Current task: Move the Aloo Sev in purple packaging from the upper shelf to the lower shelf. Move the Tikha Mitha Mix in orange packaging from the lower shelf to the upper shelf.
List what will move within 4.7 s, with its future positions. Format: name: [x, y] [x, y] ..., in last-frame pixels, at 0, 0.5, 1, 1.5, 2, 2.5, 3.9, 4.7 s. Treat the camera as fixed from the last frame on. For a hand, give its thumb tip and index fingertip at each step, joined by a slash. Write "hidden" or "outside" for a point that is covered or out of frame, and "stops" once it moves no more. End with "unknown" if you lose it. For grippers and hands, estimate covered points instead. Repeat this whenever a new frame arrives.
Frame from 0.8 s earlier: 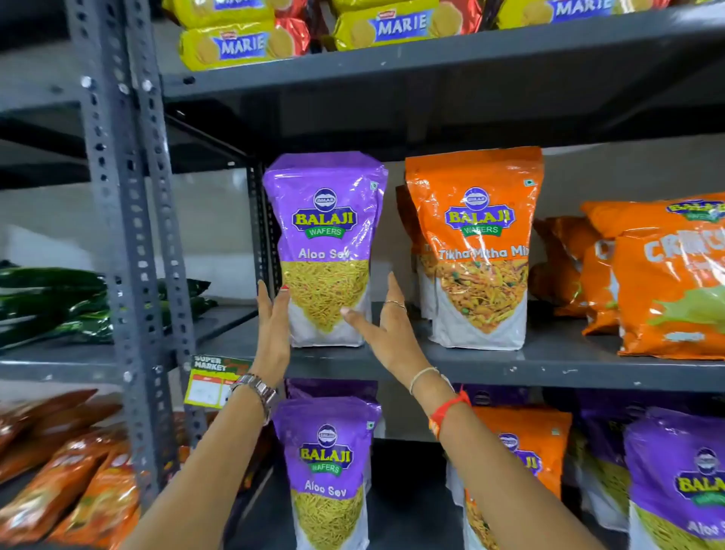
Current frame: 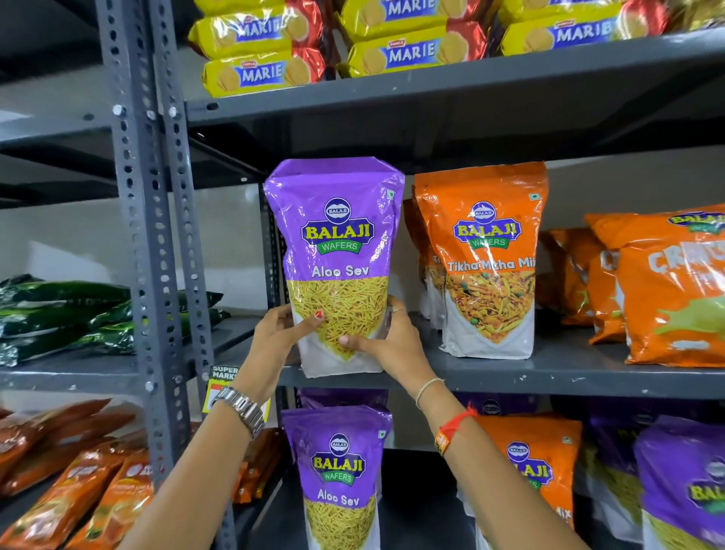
purple Balaji Aloo Sev pouch: [336, 266] [352, 355] [388, 516] [418, 496] stops
orange Balaji Tikha Mitha Mix pouch: [532, 482] [532, 482] [532, 482] [532, 482] [532, 482] [521, 494] [372, 240] [332, 274]
left hand: [325, 316]/[314, 306] [355, 448]/[335, 412] outside outside outside/[441, 536] outside/[486, 516] [357, 290]/[345, 274] [316, 312]/[305, 303]
right hand: [337, 340]/[372, 299] [380, 466]/[402, 402] outside/[434, 531] outside/[459, 537] outside/[546, 540] outside/[559, 544] [384, 305]/[411, 279] [339, 326]/[360, 309]

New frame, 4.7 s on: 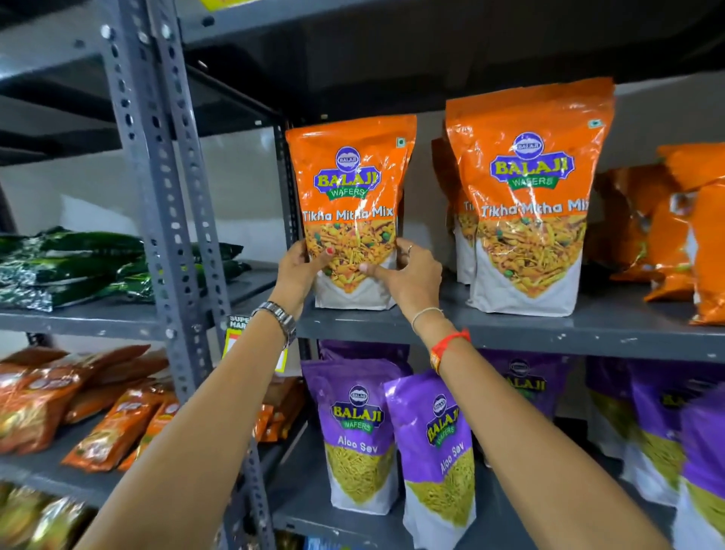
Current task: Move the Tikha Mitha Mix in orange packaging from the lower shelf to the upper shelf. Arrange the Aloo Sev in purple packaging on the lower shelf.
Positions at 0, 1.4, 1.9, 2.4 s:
purple Balaji Aloo Sev pouch: [436, 456] [448, 430] [535, 434] [540, 435]
orange Balaji Tikha Mitha Mix pouch: [350, 211] [354, 240] stops
left hand: [332, 252]/[321, 242] [434, 470]/[424, 447] [500, 454]/[502, 446] [507, 456]/[506, 450]
right hand: [356, 265]/[380, 248] [468, 463]/[472, 442] [546, 465]/[556, 467] [551, 468]/[565, 463]

